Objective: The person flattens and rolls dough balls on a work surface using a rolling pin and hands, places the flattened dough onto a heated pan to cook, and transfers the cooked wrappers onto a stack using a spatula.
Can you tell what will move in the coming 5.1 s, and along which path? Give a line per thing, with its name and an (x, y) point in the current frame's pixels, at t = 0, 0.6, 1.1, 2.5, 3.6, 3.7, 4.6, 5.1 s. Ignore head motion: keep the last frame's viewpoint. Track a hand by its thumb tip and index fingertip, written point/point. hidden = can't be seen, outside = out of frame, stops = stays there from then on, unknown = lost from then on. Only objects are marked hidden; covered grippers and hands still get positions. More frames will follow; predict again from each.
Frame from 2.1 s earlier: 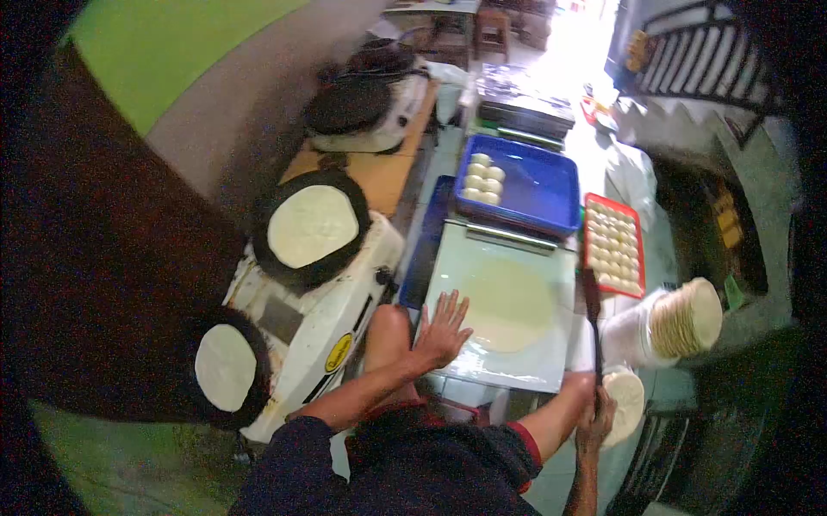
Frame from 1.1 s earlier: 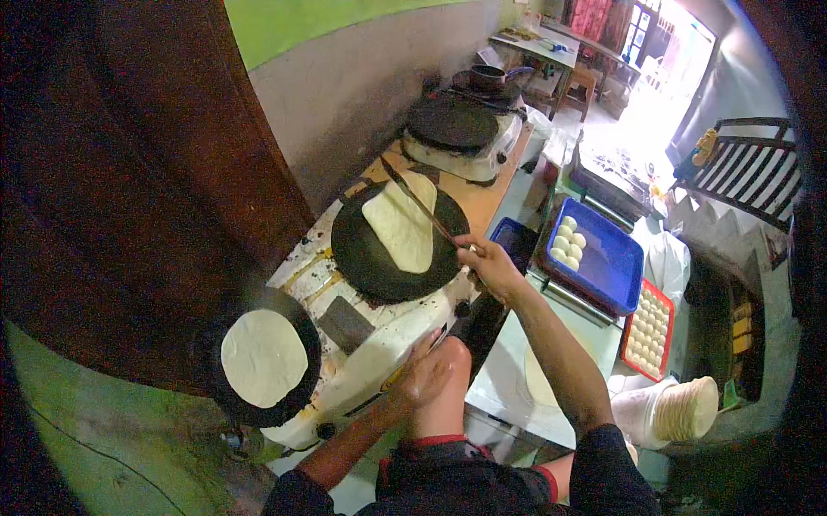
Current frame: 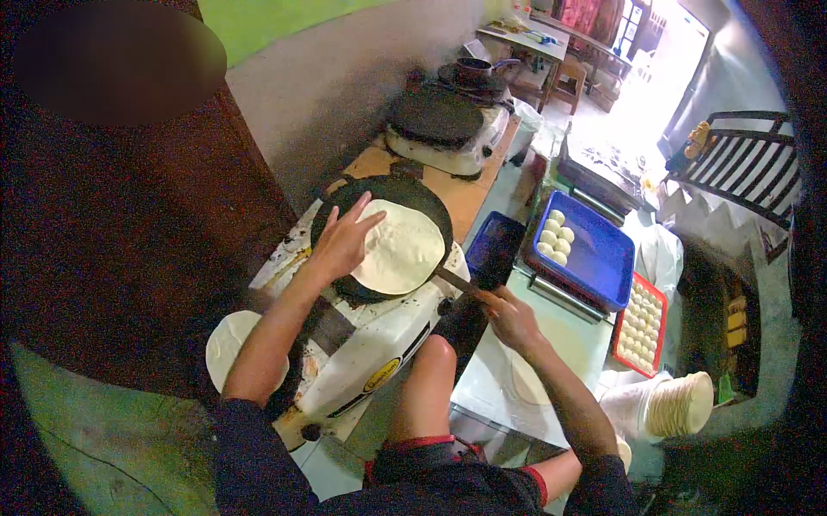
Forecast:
long dark spatula: (460, 283) (667, 412) (650, 494) (649, 471) (647, 419) stops
round dough wrapper: (395, 248) (641, 366) (620, 471) (613, 462) stops
round dough wrapper: (536, 372) (536, 372) (536, 372) (536, 372) (539, 372) (542, 373) (461, 325) (381, 237)
left hand: (361, 240)/(382, 216) (581, 394)/(584, 387) (602, 456)/(590, 456) (523, 391)/(531, 382) (542, 336)/(544, 330) (549, 339)/(548, 335) (455, 295)/(454, 296) (365, 266)/(365, 254)
right hand: (487, 311)/(478, 296) (623, 450)/(637, 430) outside/(606, 512) (605, 489)/(609, 491) (569, 348)/(570, 332) (578, 352)/(575, 344) (511, 300)/(486, 263) (421, 263)/(407, 245)

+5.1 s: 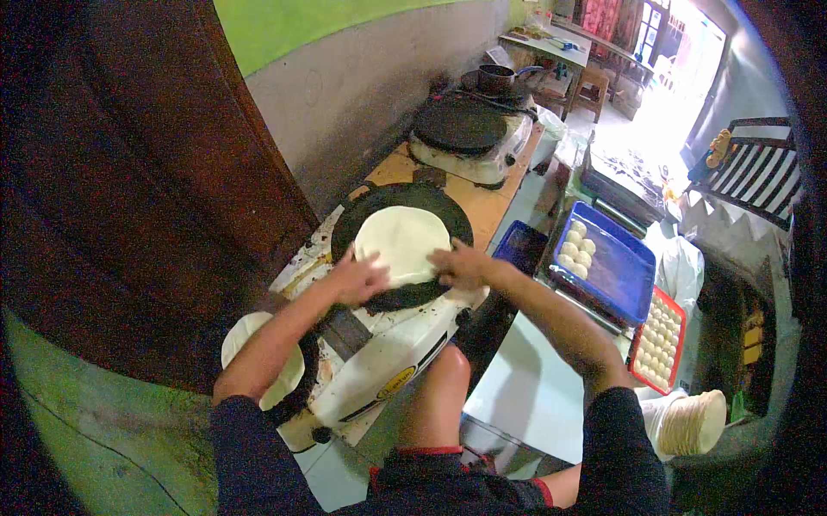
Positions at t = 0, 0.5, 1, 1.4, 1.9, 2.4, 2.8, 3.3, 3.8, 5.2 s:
steel rolling pin: (584, 313) (584, 313) (584, 313) (584, 313) (584, 313) (584, 313) (584, 313) (584, 313) (584, 313) (566, 361)
piece of pale dough: (579, 228) (579, 228) (579, 228) (579, 228) (579, 228) (576, 226) (605, 261) (556, 371) (553, 381) (558, 381)
clear plastic sheet: hidden hidden hidden hidden hidden hidden (580, 304) (616, 333) (589, 370) (558, 379)
clear plastic tray cover: (607, 263) (607, 263) (607, 263) (607, 263) (599, 288) hidden hidden hidden hidden hidden
left hand: (384, 275)/(385, 262) (404, 246)/(394, 225) (392, 249)/(383, 236) (547, 267)/(522, 256) (537, 305)/(519, 288) (545, 299)/(547, 271) (554, 291)/(556, 283) (592, 307)/(593, 303) (539, 364)/(541, 361) (506, 432)/(513, 430)
right hand: (441, 272)/(427, 254) (414, 243)/(413, 221) (418, 306)/(416, 298) (659, 308)/(656, 311) (649, 294)/(656, 289) (570, 226)/(580, 230) (601, 266)/(605, 257) (534, 363)/(561, 340) (551, 398)/(564, 376) (561, 358)/(572, 346)

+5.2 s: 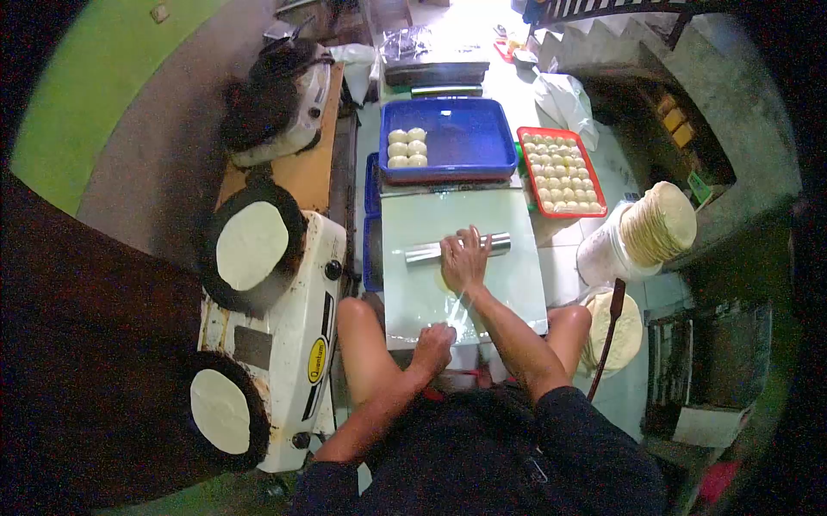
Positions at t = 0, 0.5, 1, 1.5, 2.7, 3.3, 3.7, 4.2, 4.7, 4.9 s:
long dark spatula: (609, 335) (609, 335) (609, 335) (609, 335) (609, 335) (615, 334) (357, 288) (263, 418) (206, 426) (238, 433)
steel rolling pin: (457, 248) (470, 256) (460, 255) (465, 263) (452, 194) stops
left hand: (444, 345)/(449, 340) (446, 343)/(449, 338) (445, 351)/(449, 336) (444, 345)/(450, 336) (470, 266)/(475, 240) (490, 276)/(489, 247) (429, 332)/(416, 302) (341, 429)/(333, 419) (342, 436)/(336, 423) (310, 445)/(313, 433)
right hand: (443, 249)/(447, 232) (455, 263)/(456, 239) (455, 245)/(457, 240) (441, 274)/(432, 253) (555, 233)/(574, 211) (601, 377)/(618, 363) (440, 335)/(425, 319) (315, 419)/(292, 412) (241, 416)/(227, 413) (280, 416)/(264, 415)

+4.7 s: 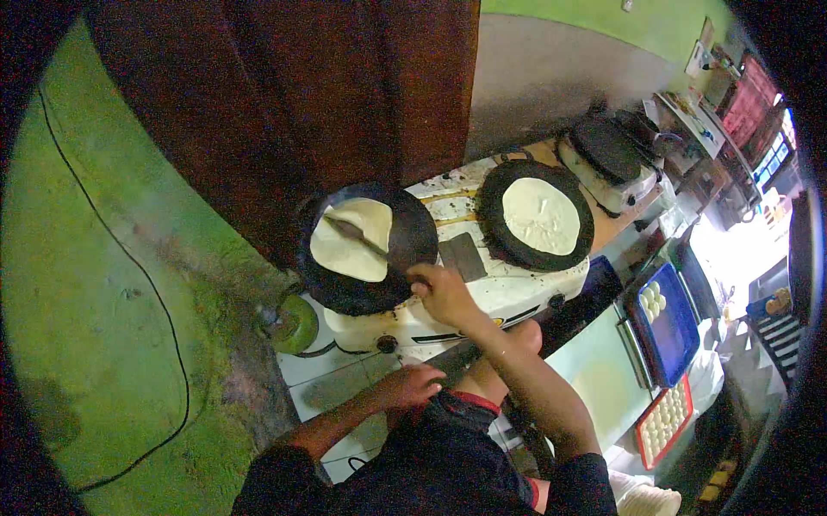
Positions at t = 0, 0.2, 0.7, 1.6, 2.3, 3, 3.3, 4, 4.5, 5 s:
long dark spatula: (377, 250) (401, 295) (488, 291) outside outside outside outside outside stops
round dough wrapper: (351, 239) (360, 242) (375, 258) (643, 496) outside outside outside stops
clear plastic sheet: (592, 384) (592, 384) (592, 384) (592, 384) (592, 384) (592, 384) (592, 384) (621, 381) hidden hidden
left hand: (438, 389)/(440, 374) (442, 376)/(445, 368) (390, 295)/(393, 284) (614, 463)/(611, 464) outside outside (583, 499)/(598, 489) (653, 353)/(658, 344) (620, 370)/(628, 360) (609, 374)/(603, 374)
right hand: (418, 289)/(412, 272) (454, 334)/(443, 317) (544, 330)/(533, 315) outside outside outside outside (617, 440)/(616, 437) (620, 374)/(623, 368) (628, 398)/(618, 383)

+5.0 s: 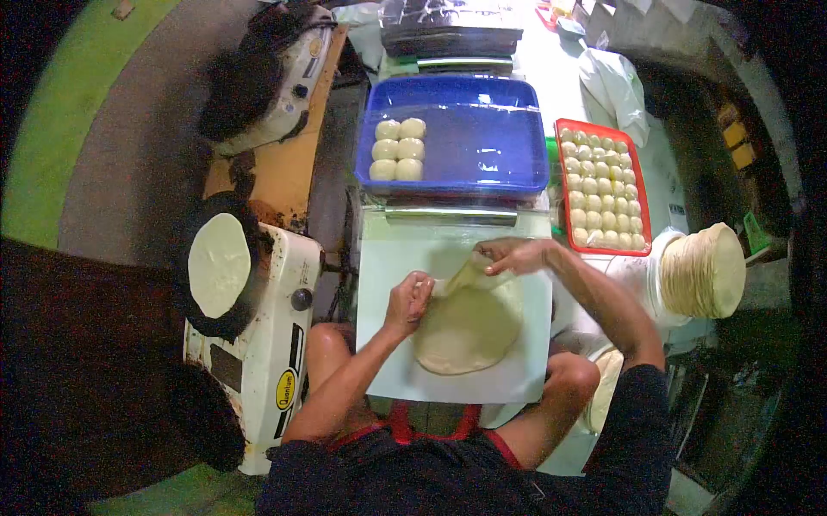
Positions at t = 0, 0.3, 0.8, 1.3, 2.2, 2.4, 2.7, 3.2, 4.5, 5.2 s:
piece of pale dough: (467, 320) (464, 344) (274, 445) (156, 431) (201, 418) stops
piece of pale dough: (412, 129) (412, 129) (412, 129) (412, 129) (412, 129) (412, 129) (412, 129) (412, 129) (439, 309) (451, 319)
clear plastic sheet: hidden hidden hidden hidden hidden hidden hidden hidden (453, 264) (452, 314)
clear plastic tray cover: hidden hidden hidden hidden hidden hidden (448, 152) (442, 206) hidden hidden
left hand: (433, 284)/(432, 285) (436, 324)/(445, 334) (246, 436)/(258, 429) (165, 451)/(164, 441) (211, 444)/(195, 430) (286, 340)/(267, 314) (352, 178)/(331, 183) (360, 239)/(320, 206) (368, 290)/(363, 284) (431, 392)/(439, 378)
right hand: (486, 283)/(469, 263) (478, 346)/(451, 312) (241, 436)/(218, 407) (171, 427)/(162, 425) (267, 317)/(263, 294) (495, 185)/(506, 171) (568, 168)/(563, 179) (426, 132)/(441, 127) (400, 323)/(421, 276) (466, 241)/(458, 207)

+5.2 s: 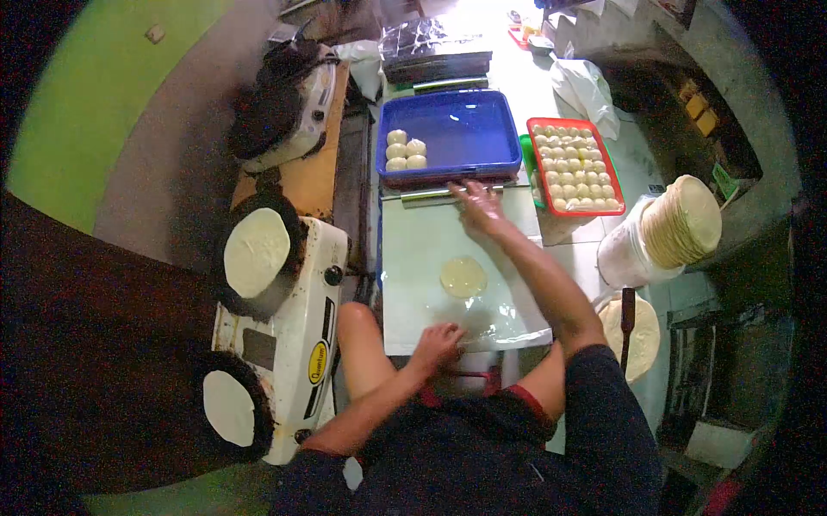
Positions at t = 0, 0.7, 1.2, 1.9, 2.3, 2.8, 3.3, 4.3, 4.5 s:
long dark spatula: (625, 338) (625, 338) (625, 338) (625, 338) (625, 338) (625, 338) (625, 338) (532, 273) (298, 303)
steel rolling pin: (451, 195) (456, 284) (459, 263) (470, 263) (464, 262) (477, 268) (464, 234) (446, 198) (446, 198)
left hand: (454, 346)/(459, 330) (453, 348)/(458, 342) (451, 349)/(457, 345) (453, 349)/(458, 343) (452, 351)/(458, 344) (453, 350)/(458, 343) (463, 339)/(462, 331) (426, 312)/(405, 280) (409, 325)/(388, 296)
right hand: (466, 211)/(457, 185) (442, 289)/(435, 264) (442, 267)/(447, 240) (452, 255)/(455, 250) (445, 270)/(437, 236) (466, 286)/(452, 261) (449, 245)/(445, 221) (562, 344)/(564, 329) (381, 327)/(365, 309)

